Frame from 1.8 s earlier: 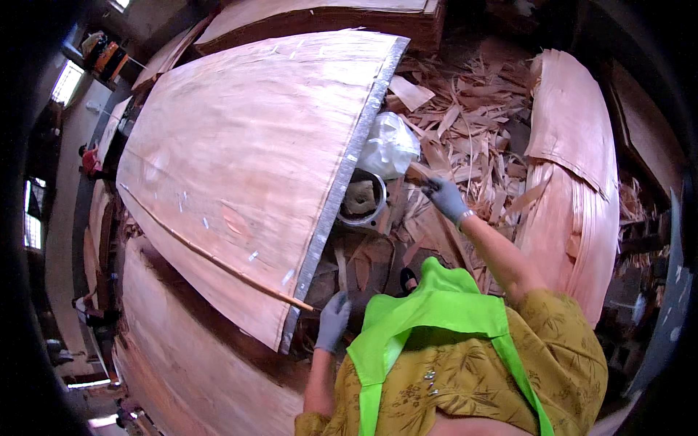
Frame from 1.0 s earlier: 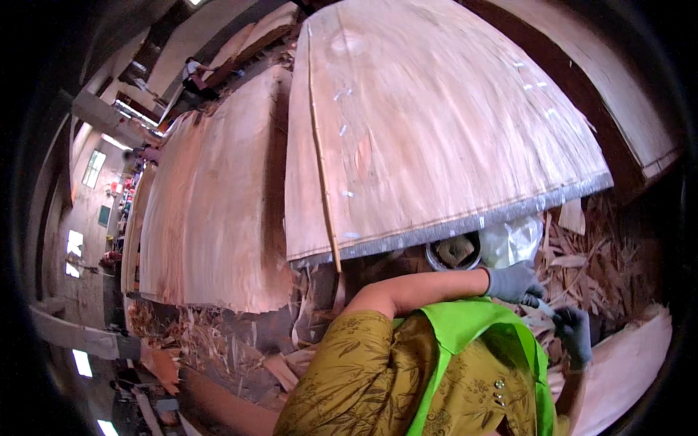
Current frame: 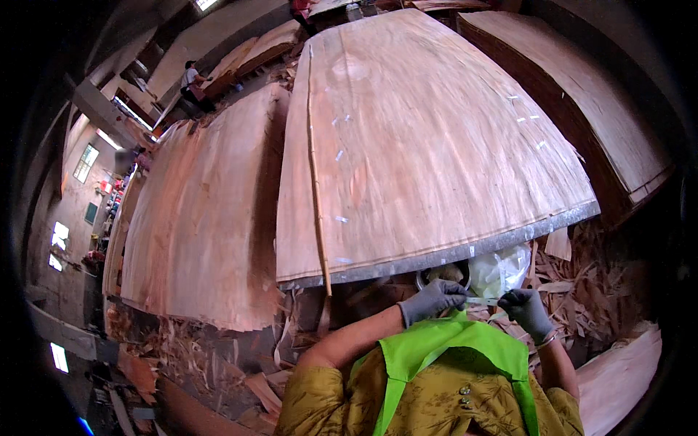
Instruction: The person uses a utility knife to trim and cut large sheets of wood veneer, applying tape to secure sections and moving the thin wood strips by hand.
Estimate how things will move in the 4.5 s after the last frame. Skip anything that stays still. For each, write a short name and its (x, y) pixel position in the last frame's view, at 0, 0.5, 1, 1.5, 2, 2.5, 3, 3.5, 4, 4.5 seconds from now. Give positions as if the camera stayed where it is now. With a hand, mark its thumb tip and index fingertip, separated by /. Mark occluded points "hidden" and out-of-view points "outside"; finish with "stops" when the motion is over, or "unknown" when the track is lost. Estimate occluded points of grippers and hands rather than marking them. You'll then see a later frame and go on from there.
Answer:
black utility knife: (517, 298) (555, 241) (464, 280) (463, 275) (321, 326) (266, 308) (249, 216) (253, 181) (306, 180) (355, 183)
long white tape strip: hidden (449, 286) (414, 301) (381, 312) (315, 311) (247, 304) (245, 236) (249, 176) (293, 184) (341, 182)
left hand: (465, 299)/(469, 298) (430, 296)/(418, 281) (430, 283)/(423, 284) (346, 331)/(345, 334) (311, 337)/(308, 332) (234, 300)/(232, 294) (240, 254)/(244, 252) (241, 181)/(250, 175) (298, 141)/(303, 142) (360, 160)/(371, 158)
right hand: (502, 303)/(507, 308) (545, 247)/(539, 245) (456, 279)/(454, 275) (461, 280)/(458, 271) (326, 333)/(314, 326) (262, 310)/(264, 311) (245, 217)/(245, 219) (249, 182)/(251, 182) (303, 176)/(304, 178) (364, 173)/(362, 175)

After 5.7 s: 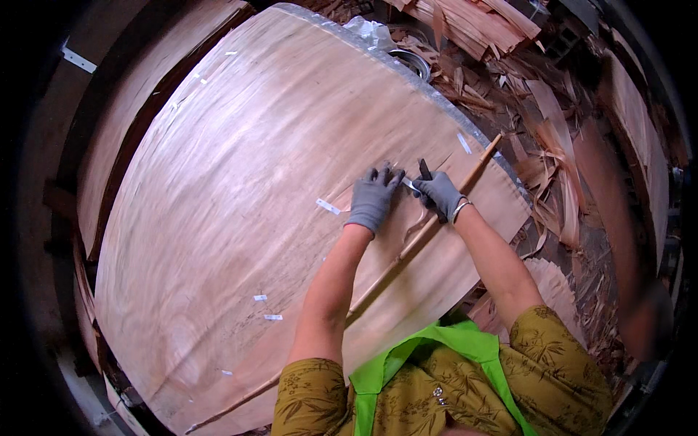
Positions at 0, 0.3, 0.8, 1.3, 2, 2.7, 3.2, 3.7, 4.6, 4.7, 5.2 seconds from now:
black utility knife: (432, 189) (430, 187) (432, 175) (432, 168) (426, 191) (404, 205) (402, 248) (390, 196) (282, 348) (273, 377) (247, 416)
long white tape strip: (420, 202) (417, 195) (416, 176) (422, 185) (408, 198) (390, 210) (377, 238) hidden hidden hidden hidden
short white tape piece: hidden hidden hidden hidden hidden hidden hidden hidden hidden (266, 407) outside
left hand: (390, 188)/(396, 173) (377, 193)/(381, 180) (382, 196)/(387, 184) (384, 195)/(387, 186) (387, 191)/(395, 176) (349, 218)/(352, 190) (362, 220)/(371, 199) (365, 192)/(363, 183) (294, 372)/(284, 364) (281, 391)/(275, 381) outside/(230, 433)
right hand: (412, 181)/(415, 187) (413, 176)/(415, 181) (414, 167)/(414, 172) (417, 153)/(416, 158) (410, 185)/(411, 192) (381, 203)/(385, 205) (382, 240)/(386, 245) (368, 188)/(366, 175) (285, 353)/(286, 354) (278, 382)/(279, 383) (248, 421)/(253, 420)

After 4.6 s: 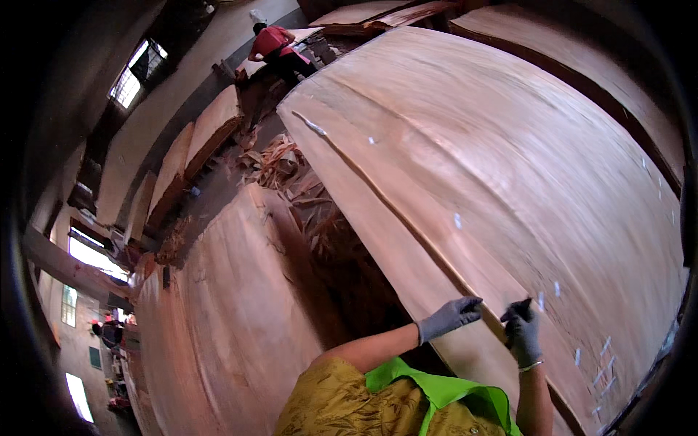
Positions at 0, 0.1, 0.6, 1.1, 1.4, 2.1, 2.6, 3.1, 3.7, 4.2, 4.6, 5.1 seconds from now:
black utility knife: (520, 311) (480, 292) (397, 231) (405, 229) (408, 238) (403, 235) (396, 215) (382, 382) outside outside hidden hidden
short white tape piece: hidden (459, 287) (310, 179) (308, 107) (329, 102) (331, 92) (344, 128) (344, 128) hidden hidden hidden hidden
left hand: (478, 313)/(482, 299) (458, 296)/(464, 286) (348, 194)/(355, 192) (340, 125)/(337, 123) (350, 127)/(350, 124) (358, 123)/(354, 102) (361, 128)/(363, 112) (390, 285)/(407, 276) (532, 427)/(553, 419) (601, 389)/(617, 368) (587, 431)/(605, 419) (527, 427)/(515, 421)
right hand: (513, 312)/(511, 313) (471, 295)/(468, 296) (387, 229)/(388, 235) (400, 221)/(398, 228) (403, 231)/(402, 240) (398, 229)/(396, 237) (387, 211)/(386, 219) (379, 376)/(383, 372) outside outside unknown

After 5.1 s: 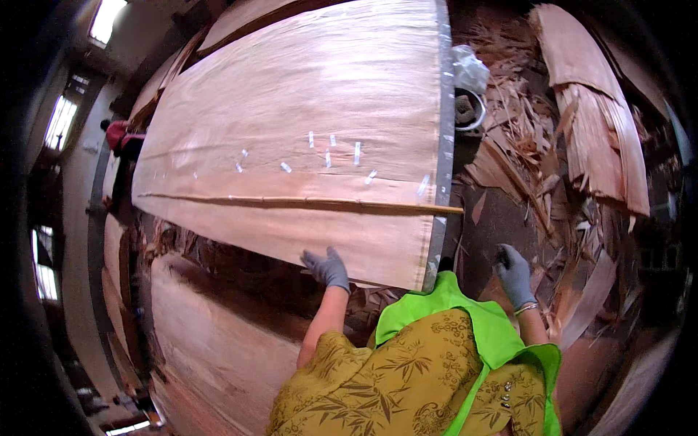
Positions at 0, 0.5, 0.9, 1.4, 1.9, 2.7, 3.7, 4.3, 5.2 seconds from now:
black utility knife: (503, 259) (438, 212) (437, 199) (402, 146) (340, 158) (340, 156) (358, 162) (357, 162) (354, 157)
left hand: (330, 245)/(308, 247) (334, 264)/(331, 266) (349, 242)/(331, 243) (354, 178)/(341, 172) (356, 175)/(347, 173) (361, 174)/(345, 170) (327, 173)/(325, 172) (326, 173)/(322, 172) (315, 170)/(313, 171)
right hand: (500, 263)/(502, 247) (437, 214)/(435, 206) (440, 206)/(434, 201) (407, 149)/(392, 149) (351, 158)/(343, 158) (347, 155)/(341, 155) (353, 163)/(340, 163) stops

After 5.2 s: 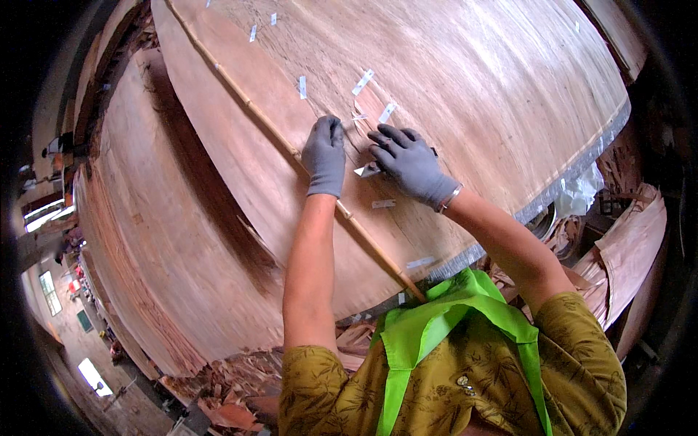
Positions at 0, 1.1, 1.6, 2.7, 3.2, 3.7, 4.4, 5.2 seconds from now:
black utility knife: (393, 162) (394, 154) (408, 132) (442, 149) (442, 149) (441, 148) (390, 101) (368, 103)
short white tape piece: (359, 118) (359, 118) (386, 152) (413, 142) (414, 142) (413, 141) (370, 112) (362, 118)
left hand: (337, 123)/(334, 121) (335, 123)/(331, 123) (372, 155)/(371, 149) (365, 136)/(357, 137) (369, 135)/(361, 137) (370, 134)/(362, 135) (367, 134)/(363, 129) (369, 132)/(361, 127)
right hand: (385, 162)/(374, 145) (386, 152)/(391, 161) (393, 139)/(391, 144) (426, 144)/(417, 149) (426, 138)/(418, 147) (425, 138)/(418, 147) (379, 113)/(383, 118) (367, 116)/(376, 116)

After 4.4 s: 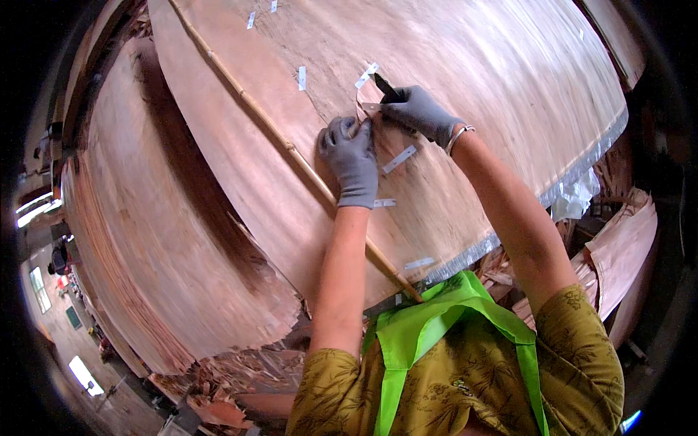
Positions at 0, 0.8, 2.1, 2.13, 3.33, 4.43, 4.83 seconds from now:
black utility knife: (394, 97) (370, 97) (379, 92) (379, 92) (460, 233) (459, 249) hidden
long bamboo pole: (261, 113) (261, 113) (261, 113) (261, 113) (261, 113) (287, 109) (271, 84)
large taped veneer sheet: (393, 80) (393, 80) (393, 80) (393, 80) (393, 80) (406, 37) (430, 7)
left hand: (368, 129)/(364, 125) (370, 128)/(362, 122) (373, 129)/(366, 119) (374, 129)/(368, 118) (334, 260)/(322, 246) (329, 325)/(332, 323) (504, 200)/(485, 197)
right hand: (382, 109)/(385, 114) (369, 111)/(377, 111) (376, 104)/(383, 109) (377, 105)/(383, 109) (450, 242)/(443, 229) (442, 255)/(446, 251) (436, 268)/(433, 263)

